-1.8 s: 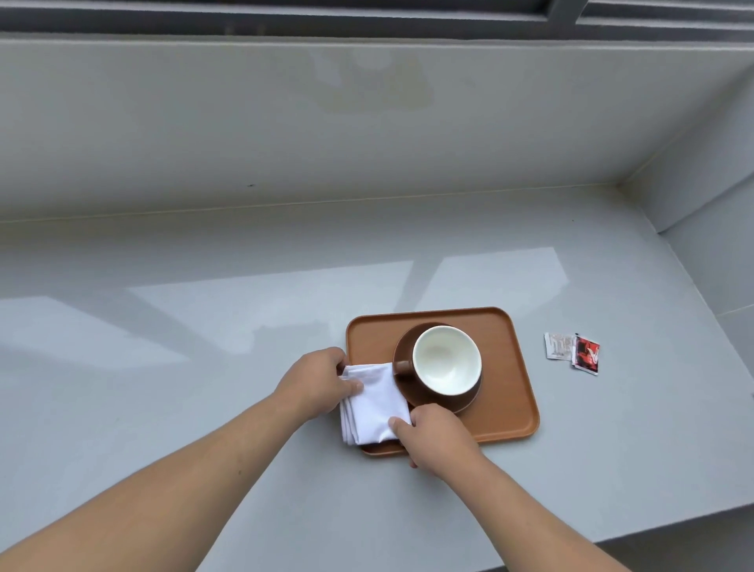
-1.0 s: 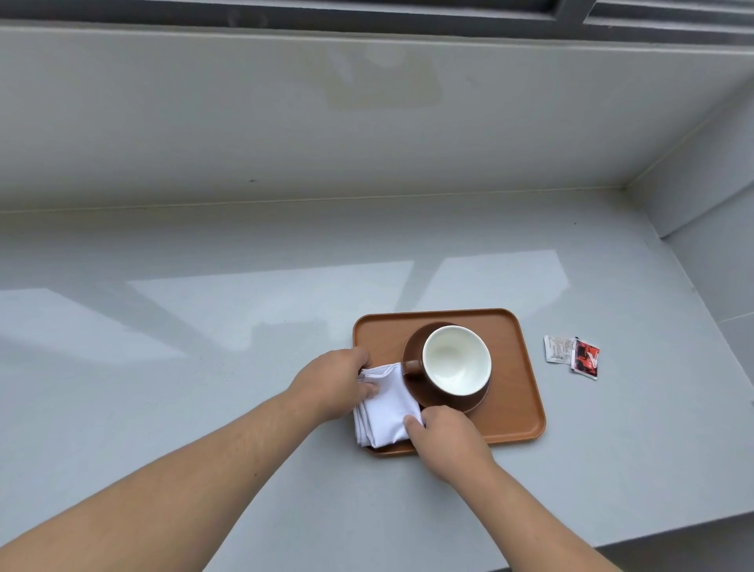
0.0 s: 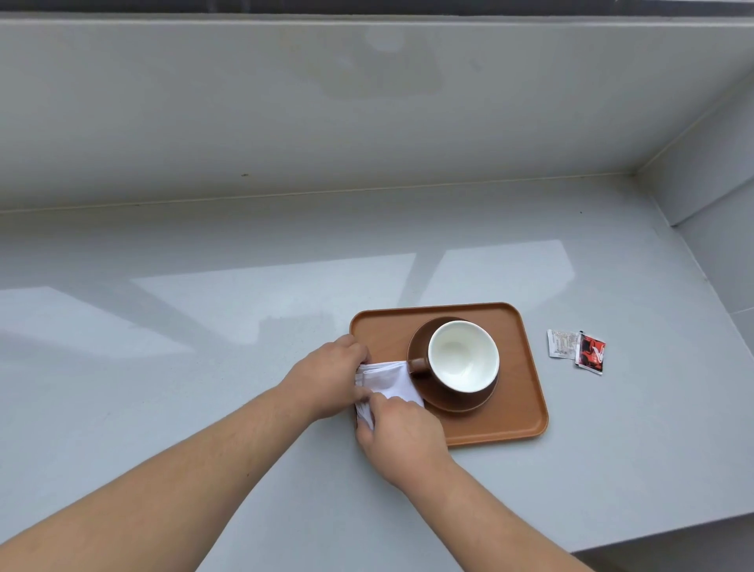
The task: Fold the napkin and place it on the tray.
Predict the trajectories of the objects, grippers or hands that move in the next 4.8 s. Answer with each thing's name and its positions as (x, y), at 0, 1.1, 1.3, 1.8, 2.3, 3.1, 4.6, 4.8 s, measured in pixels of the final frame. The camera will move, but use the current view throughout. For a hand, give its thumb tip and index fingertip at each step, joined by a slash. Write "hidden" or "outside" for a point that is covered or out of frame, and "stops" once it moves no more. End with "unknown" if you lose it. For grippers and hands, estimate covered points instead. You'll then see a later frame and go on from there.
left hand: (370, 388)/(364, 366) (375, 370)/(368, 363) (371, 374)/(366, 361) (366, 372)/(371, 363) (367, 397)/(369, 367) (356, 383)/(355, 369) (371, 374)/(365, 366) (373, 372)/(368, 367)
right hand: (358, 416)/(372, 411) (368, 438)/(373, 436) (365, 429)/(369, 424) (366, 429)/(372, 375) (366, 426)/(377, 375) (358, 430)/(371, 415) (366, 432)/(371, 418) (365, 432)/(373, 417)

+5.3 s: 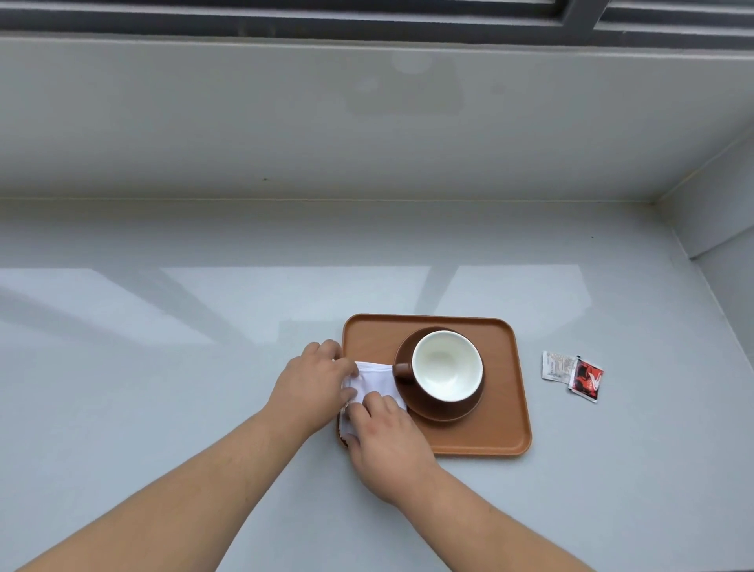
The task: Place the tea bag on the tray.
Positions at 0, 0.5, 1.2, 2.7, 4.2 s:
white folded napkin: (373, 387) (386, 416) stops
red and black tea packet: (586, 379) (586, 379) (585, 372) (534, 328) (503, 331)
white and tan sachet: (557, 367) (557, 367) (570, 366) (491, 308) (483, 337)
left hand: (351, 384)/(355, 370) (434, 330)/(428, 333) (577, 365)/(562, 341) (487, 296)/(492, 301) (479, 330)/(464, 317)
right hand: (353, 431)/(356, 420) (497, 394)/(491, 401) (581, 372)/(590, 357) (535, 323)/(534, 319) (509, 327)/(508, 318)

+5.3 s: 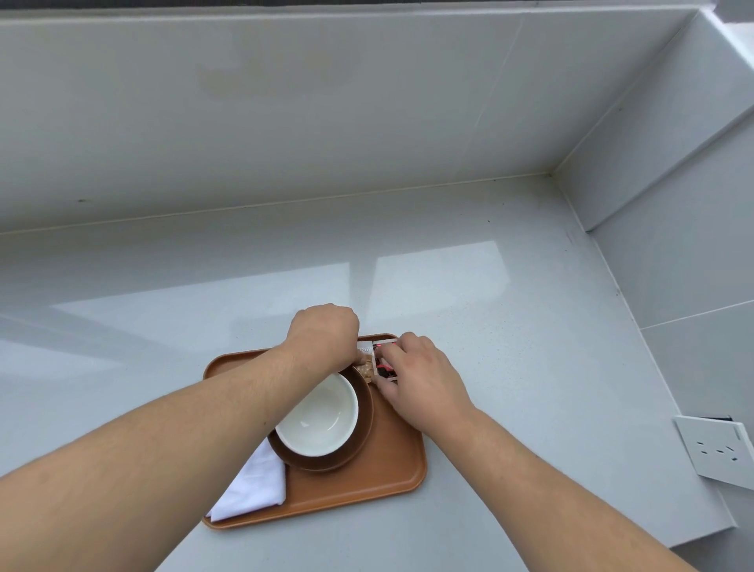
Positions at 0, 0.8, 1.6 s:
left hand: (360, 353)/(338, 345) (360, 351)/(336, 348) (365, 309)/(350, 288)
right hand: (377, 372)/(382, 357) (382, 386)/(375, 354) (369, 314)/(375, 288)

